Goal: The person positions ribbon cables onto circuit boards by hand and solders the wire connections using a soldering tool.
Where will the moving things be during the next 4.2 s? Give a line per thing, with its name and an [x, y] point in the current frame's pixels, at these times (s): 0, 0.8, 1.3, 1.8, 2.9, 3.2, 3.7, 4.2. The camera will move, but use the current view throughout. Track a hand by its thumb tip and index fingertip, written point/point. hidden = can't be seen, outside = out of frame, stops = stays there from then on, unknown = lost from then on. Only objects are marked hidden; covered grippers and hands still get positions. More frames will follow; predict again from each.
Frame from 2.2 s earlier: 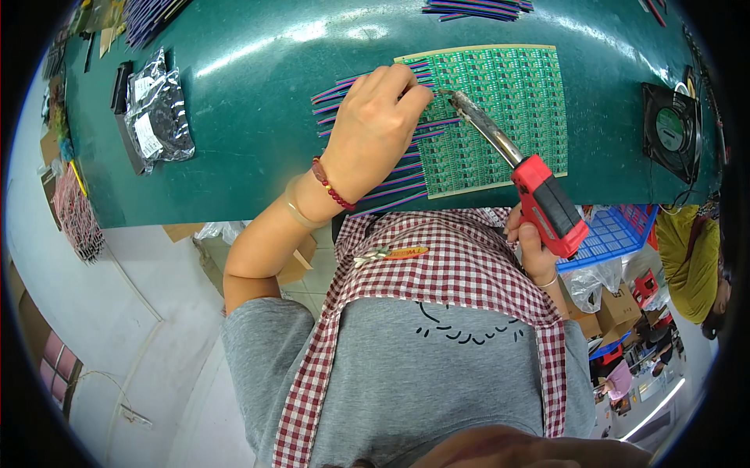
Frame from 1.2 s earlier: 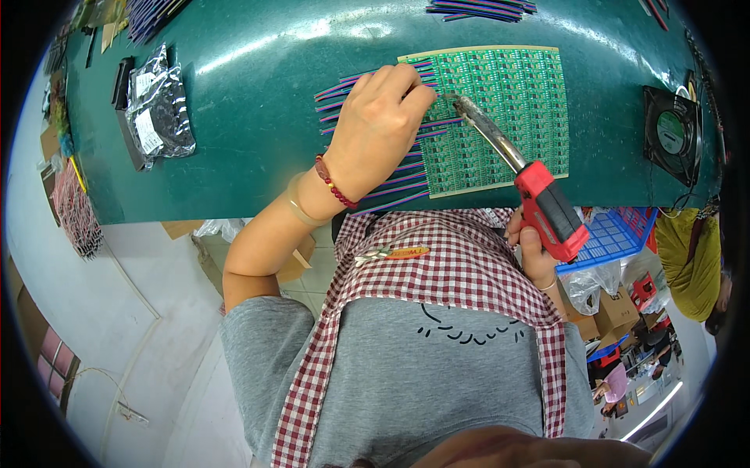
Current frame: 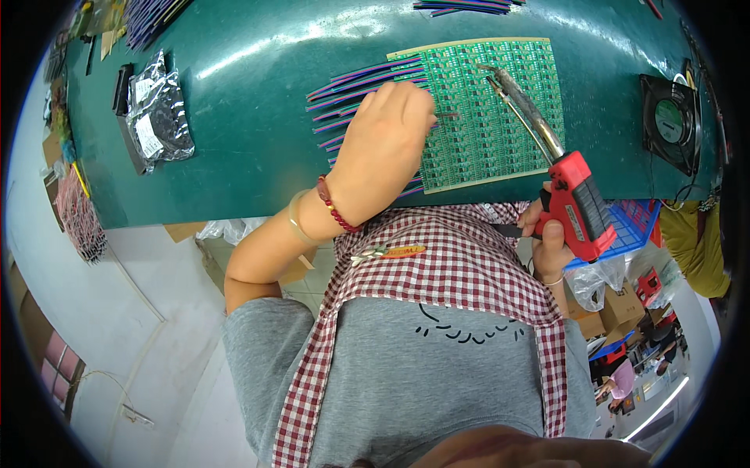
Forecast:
red soldering gun: [568, 173] [529, 179] [534, 181] [551, 181] [535, 183] [528, 179] [535, 183] [529, 182]
striped ribbon cable: [438, 115] [403, 104] [402, 104] [403, 103] hidden hidden hidden hidden
left hand: [426, 119]/[424, 113] [413, 111]/[420, 104] stops
right hand: [546, 225]/[541, 180] [514, 229]/[515, 192] [513, 227]/[508, 213] [527, 234]/[517, 210] [516, 230]/[508, 209] [510, 230]/[511, 197] [520, 228]/[510, 214] [512, 227]/[505, 213]

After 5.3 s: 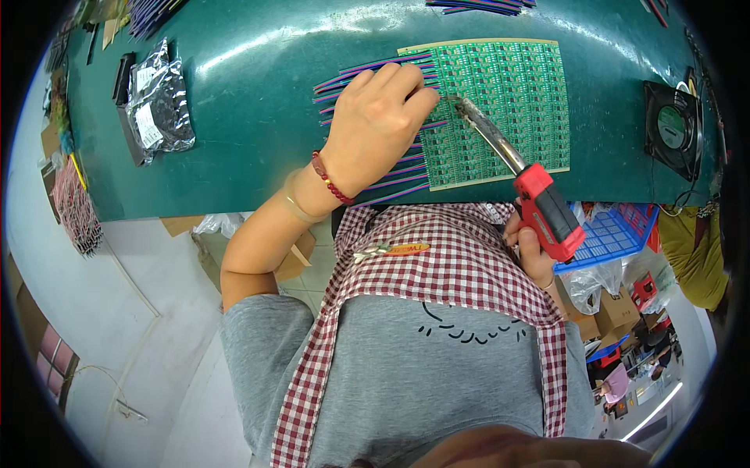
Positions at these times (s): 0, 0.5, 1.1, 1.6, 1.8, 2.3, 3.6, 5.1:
red soldering gun: [533, 184] [601, 188] [703, 270] [707, 254] [698, 262] [546, 175] [528, 185] [525, 190]
striped ribbon cable: [425, 128] [425, 128] [429, 119] [432, 113] [428, 110] hidden hidden hidden
left hand: [424, 105]/[426, 100] [422, 106]/[424, 101] [407, 120]/[403, 115] [420, 117]/[425, 107] [420, 109]/[422, 102] [423, 109]/[425, 102] [422, 113]/[430, 107] [421, 114]/[426, 109]
right hand: [512, 230]/[508, 220] [584, 241]/[570, 195] [679, 283]/[686, 246] [692, 257]/[692, 237] [670, 284]/[673, 239] [537, 227]/[528, 187] [510, 227]/[510, 210] [506, 232]/[505, 218]

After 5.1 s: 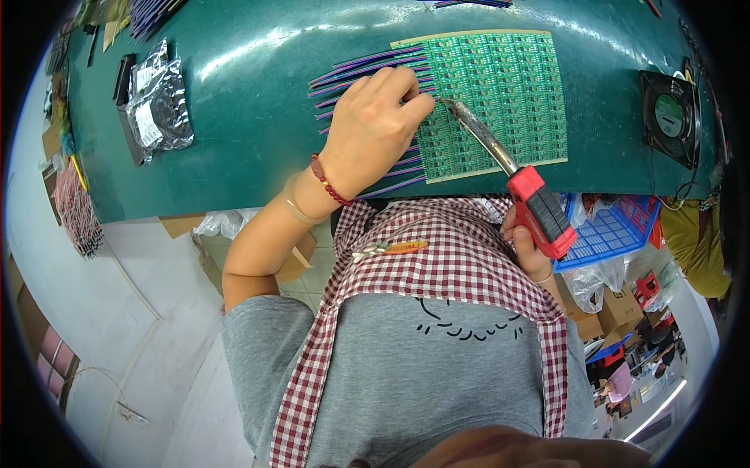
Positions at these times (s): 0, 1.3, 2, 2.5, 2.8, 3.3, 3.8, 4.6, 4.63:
red soldering gun: [525, 185] [605, 167] [643, 170] [651, 178] [652, 175] [653, 171] [641, 177] [540, 181] [540, 181]
bunch of striped ribbon cables: hidden hidden outside [530, 66] [529, 75] [512, 84] stops
striped ribbon cable: hidden hidden hidden hidden hidden [430, 68] [436, 105] [409, 111] [409, 111]
left hand: [418, 108]/[422, 103] [441, 59]/[446, 47] [472, 5]/outside [519, 72]/[507, 59] [512, 87]/[501, 75] [420, 86]/[418, 75] [415, 112]/[431, 97] [415, 121]/[431, 108] [416, 121]/[431, 108]
right hand: [506, 228]/[506, 213] [589, 214]/[574, 171] [622, 215]/[609, 168] [631, 219]/[617, 172] unknown

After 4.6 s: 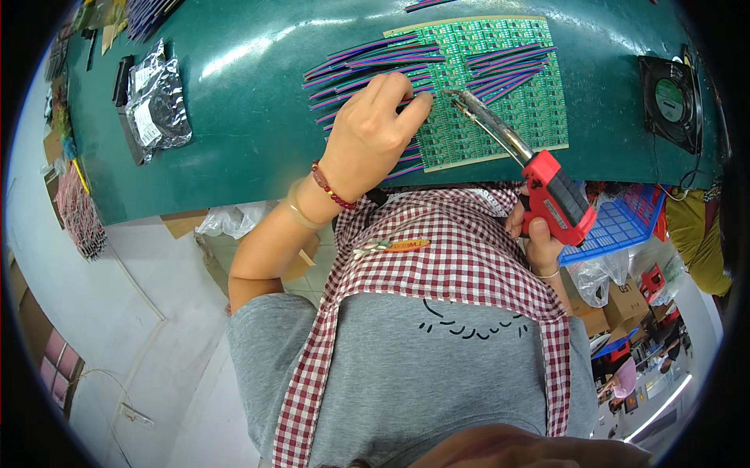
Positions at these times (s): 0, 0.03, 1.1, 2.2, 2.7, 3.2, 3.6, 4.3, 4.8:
red soldering gun: [540, 170] [540, 170] [531, 175] [528, 181] [530, 183] [529, 184] [537, 185] [542, 184] [567, 178]
left hand: [411, 112]/[426, 98] [411, 112]/[426, 98] [405, 116]/[426, 101] [404, 114]/[425, 101] [406, 113]/[425, 100] [406, 114]/[424, 101] [405, 114]/[425, 101] [405, 115]/[426, 102] [417, 71]/[419, 58]
right hand: [534, 222]/[522, 184] [534, 222]/[522, 183] [514, 222]/[508, 210] [510, 227]/[508, 214] [511, 228]/[509, 219] [511, 228]/[509, 219] [512, 230]/[511, 222] [521, 233]/[513, 220] [544, 230]/[539, 184]

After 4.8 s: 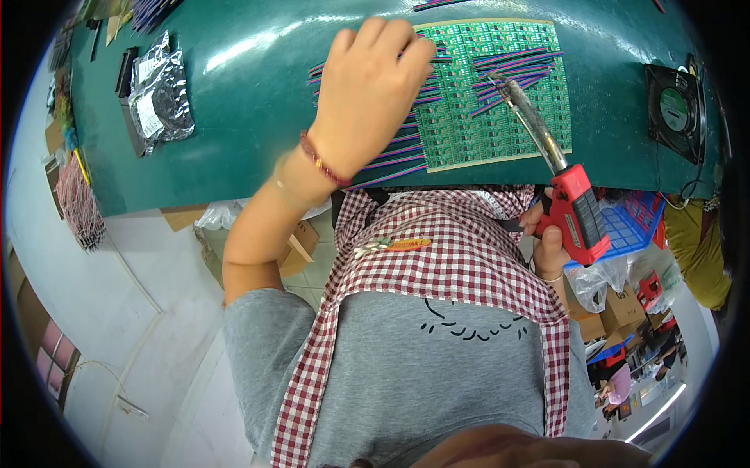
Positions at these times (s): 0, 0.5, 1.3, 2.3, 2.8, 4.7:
red soldering gun: [570, 183] [575, 180] [563, 182] [537, 189] [530, 187] [535, 195]
striped ribbon cable: hidden [434, 81] [431, 93] [410, 113] stops
left hand: [423, 70]/[426, 57] [420, 81]/[421, 75] [421, 93]/[421, 87] [416, 123]/[433, 110] [419, 121]/[432, 108] [422, 117]/[433, 109]
right hand: [545, 234]/[541, 187] [550, 231]/[548, 181] [540, 233]/[539, 185] [516, 234]/[512, 221] stops

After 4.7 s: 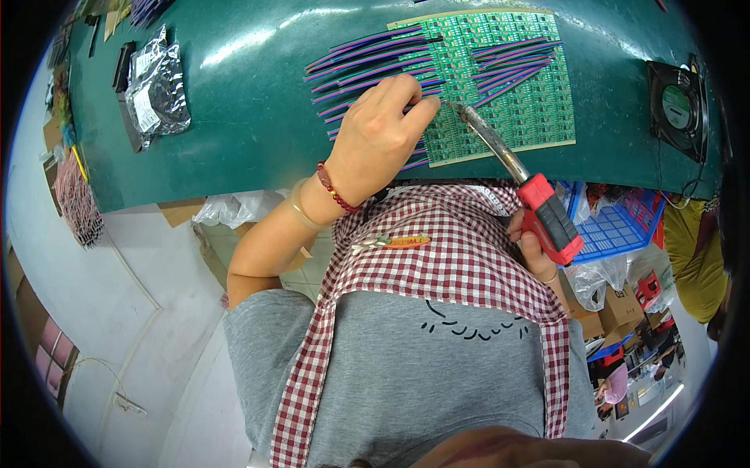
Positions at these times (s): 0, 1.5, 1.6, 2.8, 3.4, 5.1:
red soldering gun: [536, 192] [563, 185] [563, 185] [538, 190] [532, 191] [540, 197]
left hand: [422, 111]/[433, 103] [422, 88]/[419, 82] [419, 88]/[417, 83] [419, 126]/[435, 112] [420, 121]/[434, 112] unknown
right hand: [512, 231]/[511, 220] [544, 235]/[539, 185] [544, 235]/[539, 186] [515, 232]/[514, 222] [514, 233]/[514, 223] [517, 239]/[516, 229]

